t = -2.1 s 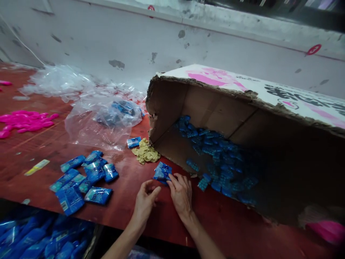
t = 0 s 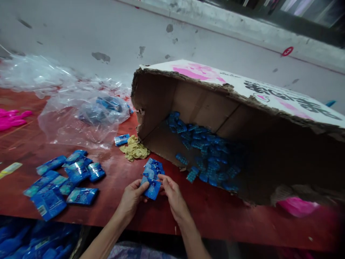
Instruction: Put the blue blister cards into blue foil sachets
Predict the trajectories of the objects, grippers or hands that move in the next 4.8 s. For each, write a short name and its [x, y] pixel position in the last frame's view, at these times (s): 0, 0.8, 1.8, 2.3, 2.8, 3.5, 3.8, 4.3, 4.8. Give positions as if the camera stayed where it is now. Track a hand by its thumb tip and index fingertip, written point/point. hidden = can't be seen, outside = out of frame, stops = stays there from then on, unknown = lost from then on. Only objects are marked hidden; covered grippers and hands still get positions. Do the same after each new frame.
blue foil sachet: [151, 186] [161, 193] [153, 187] [152, 186] [153, 187] [152, 188] stops
blue blister card: [192, 174] [192, 174] [169, 189] [169, 189] [166, 190] [165, 193] [165, 192] [164, 192] [163, 194]
left hand: [151, 183]/[151, 185] [159, 187]/[159, 195] [148, 182]/[150, 192] [148, 180]/[150, 189] [147, 180]/[149, 190] [146, 180]/[149, 184] [145, 179]/[148, 187] stops
right hand: [161, 179]/[154, 177] [166, 184]/[166, 199] [168, 193]/[168, 181] [168, 194]/[169, 180] [168, 196]/[165, 182] [165, 199]/[164, 184] [165, 198]/[164, 183] [165, 197]/[163, 184] [163, 199]/[163, 184]

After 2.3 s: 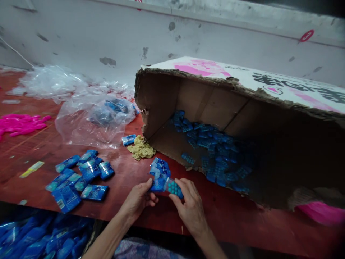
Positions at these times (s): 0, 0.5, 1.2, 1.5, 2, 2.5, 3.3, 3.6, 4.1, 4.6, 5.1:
blue foil sachet: [158, 185] [159, 186] [157, 187] [157, 186] [157, 187] [156, 187] [155, 185] [158, 186] [160, 191] [160, 194] [162, 194]
blue blister card: [174, 189] [172, 189] [171, 192] [170, 191] [170, 192] [169, 194] [165, 194] [165, 193] [164, 200] hidden hidden
left hand: [154, 179]/[156, 188] [153, 179]/[155, 189] [152, 179]/[155, 183] [151, 178]/[154, 185] [151, 178]/[153, 185] [150, 178]/[152, 184] [157, 181]/[157, 180] [156, 181]/[157, 184] [157, 185]/[165, 183] [158, 191]/[167, 185] [159, 194]/[168, 186]
right hand: [174, 193]/[175, 180] [173, 195]/[171, 182] [171, 198]/[169, 184] [171, 197]/[170, 183] [171, 197]/[169, 183] [169, 198]/[169, 184] [162, 196]/[163, 183] [167, 197]/[162, 184] [159, 209]/[168, 177] [165, 211]/[165, 180] [164, 214]/[167, 178]

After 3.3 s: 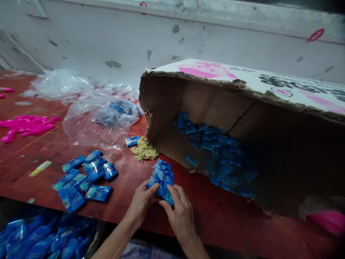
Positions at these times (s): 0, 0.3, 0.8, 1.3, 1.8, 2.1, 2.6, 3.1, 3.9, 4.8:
blue foil sachet: [158, 188] [161, 188] [163, 193] [163, 197] [164, 198] [165, 198] [121, 177] [117, 184] [108, 187] [95, 194]
blue foil sachet: [99, 193] [99, 193] [99, 193] [99, 193] [99, 193] [99, 193] [99, 193] [99, 193] [85, 191] [80, 197]
blue foil sachet with barcode: [72, 198] [72, 198] [72, 198] [72, 198] [72, 198] [72, 198] [72, 198] [72, 198] [68, 202] [62, 205]
left hand: [160, 183]/[160, 182] [159, 183]/[160, 186] [160, 188]/[168, 185] [161, 193]/[170, 188] [162, 197]/[171, 189] [164, 196]/[171, 190] [111, 179]/[125, 175] [114, 189]/[120, 187] [103, 197]/[103, 198] [160, 187]/[162, 186]
right hand: [165, 199]/[167, 185] [171, 200]/[165, 186] [162, 212]/[171, 179] [169, 215]/[168, 183] [167, 218]/[170, 181] [170, 211]/[170, 183] [166, 189]/[164, 180] [171, 177]/[168, 177] [169, 188]/[166, 188] [164, 190]/[161, 184]

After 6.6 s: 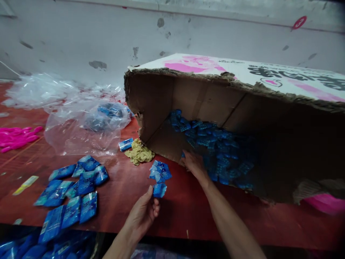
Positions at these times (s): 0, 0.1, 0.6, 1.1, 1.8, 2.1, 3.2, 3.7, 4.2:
blue foil sachet: [160, 190] [159, 189] [160, 190] [158, 191] [160, 197] [162, 198] [160, 195] [158, 200] [161, 199]
blue blister card: hidden [185, 156] [171, 185] [170, 189] [166, 205] [165, 208] hidden hidden hidden
left hand: [155, 187]/[154, 194] [153, 187]/[154, 194] [155, 188]/[156, 194] [152, 189]/[153, 194] [158, 193]/[161, 192] [161, 196]/[168, 193] [161, 195]/[163, 191] [154, 188]/[156, 189] [160, 196]/[164, 196]

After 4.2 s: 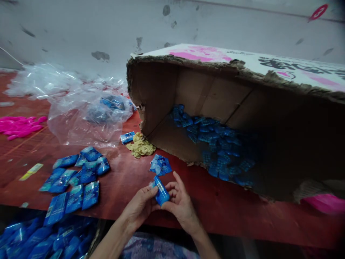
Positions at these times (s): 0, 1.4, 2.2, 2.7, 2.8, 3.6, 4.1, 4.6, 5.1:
blue foil sachet: [160, 191] [138, 183] [108, 178] stops
blue foil sachet: hidden hidden [156, 171] [159, 178] [161, 177] [167, 181] [162, 182] [163, 184] [157, 182]
blue blister card: hidden hidden hidden hidden hidden hidden [193, 161] [178, 180] [176, 182]
left hand: [159, 187]/[163, 188] [142, 181]/[142, 179] [158, 177]/[156, 176] [161, 179]/[160, 181] [162, 180]/[161, 181] [165, 180]/[164, 184] [159, 180]/[159, 186] [158, 181]/[158, 187] [155, 180]/[156, 186]
right hand: [162, 206]/[172, 173] [161, 198]/[160, 178] [165, 176]/[162, 179] [162, 175]/[163, 180] [162, 176]/[163, 181] [185, 165]/[187, 163] [194, 160]/[196, 151] [182, 184]/[185, 171] [178, 191]/[185, 180]

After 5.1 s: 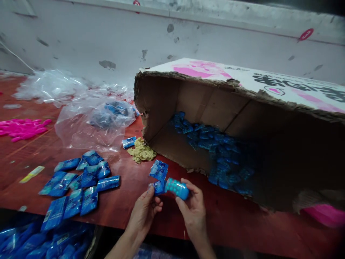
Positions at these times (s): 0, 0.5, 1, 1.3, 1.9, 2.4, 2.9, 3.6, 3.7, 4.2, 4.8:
blue foil sachet: [158, 188] [158, 187] [159, 187] [161, 191] [162, 197] [163, 196] [160, 194] [161, 194] [160, 194] [149, 187] [128, 184]
blue blister card: [177, 189] [174, 192] [173, 194] [167, 199] [164, 207] hidden hidden hidden hidden hidden hidden
left hand: [156, 186]/[157, 192] [155, 185]/[157, 190] [157, 185]/[158, 189] [158, 184]/[159, 186] [160, 194]/[167, 187] [162, 192]/[167, 191] [164, 192]/[169, 189] [166, 197]/[169, 196] [167, 197]/[170, 195] [152, 188]/[157, 187] [146, 185]/[148, 183]
right hand: [179, 198]/[186, 186] [176, 203]/[182, 191] [175, 206]/[177, 194] [166, 206]/[168, 196] [170, 213]/[173, 182] [173, 205]/[173, 182] [169, 206]/[172, 180] [170, 202]/[172, 181] [170, 202]/[172, 181] [168, 202]/[167, 184] [165, 174]/[161, 175]

